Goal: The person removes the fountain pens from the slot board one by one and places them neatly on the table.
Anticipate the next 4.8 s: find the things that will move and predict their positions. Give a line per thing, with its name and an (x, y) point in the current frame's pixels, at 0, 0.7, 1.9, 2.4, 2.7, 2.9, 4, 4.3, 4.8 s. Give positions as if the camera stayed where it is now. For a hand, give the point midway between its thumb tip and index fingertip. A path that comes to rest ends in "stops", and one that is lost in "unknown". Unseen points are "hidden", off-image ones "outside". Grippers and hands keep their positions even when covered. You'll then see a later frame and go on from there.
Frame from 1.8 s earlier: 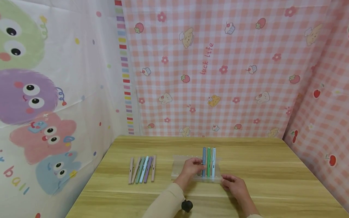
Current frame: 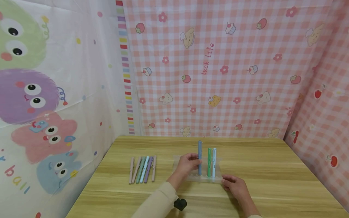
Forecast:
dark blue fountain pen: (200, 157) (190, 150) (166, 142) (159, 142) (155, 143) (151, 143) (130, 151) (124, 155) (121, 164)
left hand: (199, 156) (189, 149) (167, 141) (160, 140) (156, 140) (153, 140) (132, 149) (127, 153) (125, 161)

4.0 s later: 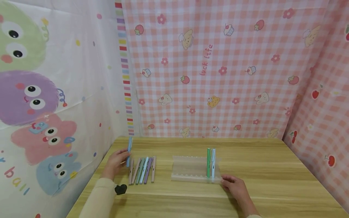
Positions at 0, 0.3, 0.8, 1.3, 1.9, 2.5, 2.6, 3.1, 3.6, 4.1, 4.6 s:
dark blue fountain pen: (129, 152) (123, 156) (120, 164) (123, 168) (124, 169) (124, 170) (125, 170) (128, 172) stops
left hand: (132, 150) (127, 154) (125, 162) (126, 165) (127, 166) (128, 167) (128, 167) (129, 168) (132, 162) (142, 158) (150, 157)

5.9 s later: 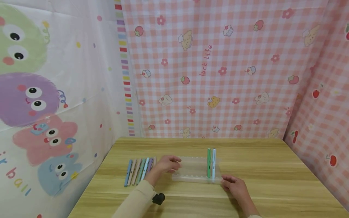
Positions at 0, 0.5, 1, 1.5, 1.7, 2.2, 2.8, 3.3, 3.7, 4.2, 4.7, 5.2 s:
green fountain pen: (209, 163) (209, 163) (209, 163) (209, 163) (209, 163) (209, 163) (208, 161) (206, 158) (202, 157) (198, 155) (195, 154) (190, 154)
left hand: (180, 161) (190, 162) (198, 164) (205, 164) (206, 164) (208, 165) (207, 162) (204, 158) (201, 156) (198, 154) (194, 153) (189, 152)

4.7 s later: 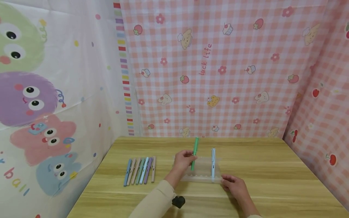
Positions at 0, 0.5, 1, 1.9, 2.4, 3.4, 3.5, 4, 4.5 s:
green fountain pen: (195, 154) (190, 153) (184, 151) (180, 149) (173, 145) (150, 149) (148, 150) (136, 154) (127, 160)
left hand: (194, 152) (189, 152) (184, 149) (179, 147) (172, 143) (150, 147) (148, 149) (136, 153) (128, 159)

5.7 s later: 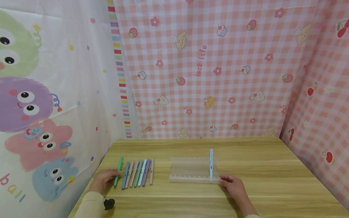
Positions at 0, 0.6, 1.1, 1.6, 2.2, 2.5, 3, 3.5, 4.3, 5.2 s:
left hand: (123, 169) (123, 170) (123, 172) (123, 169) (139, 159) (150, 157) (167, 157) (180, 156) (203, 164) (210, 164)

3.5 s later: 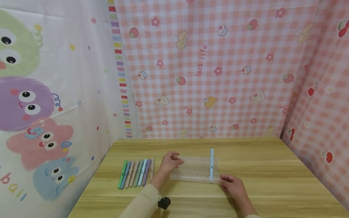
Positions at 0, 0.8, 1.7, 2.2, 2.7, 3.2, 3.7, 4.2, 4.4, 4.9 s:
pale blue fountain pen: (212, 165) (212, 165) (212, 163) (213, 161) (204, 155) (190, 153) (181, 152) (170, 151) (166, 152) (153, 153)
left hand: (180, 156) (203, 164) (210, 164) (211, 160) (203, 153) (189, 150) (181, 149) (171, 149) (167, 149) (155, 150)

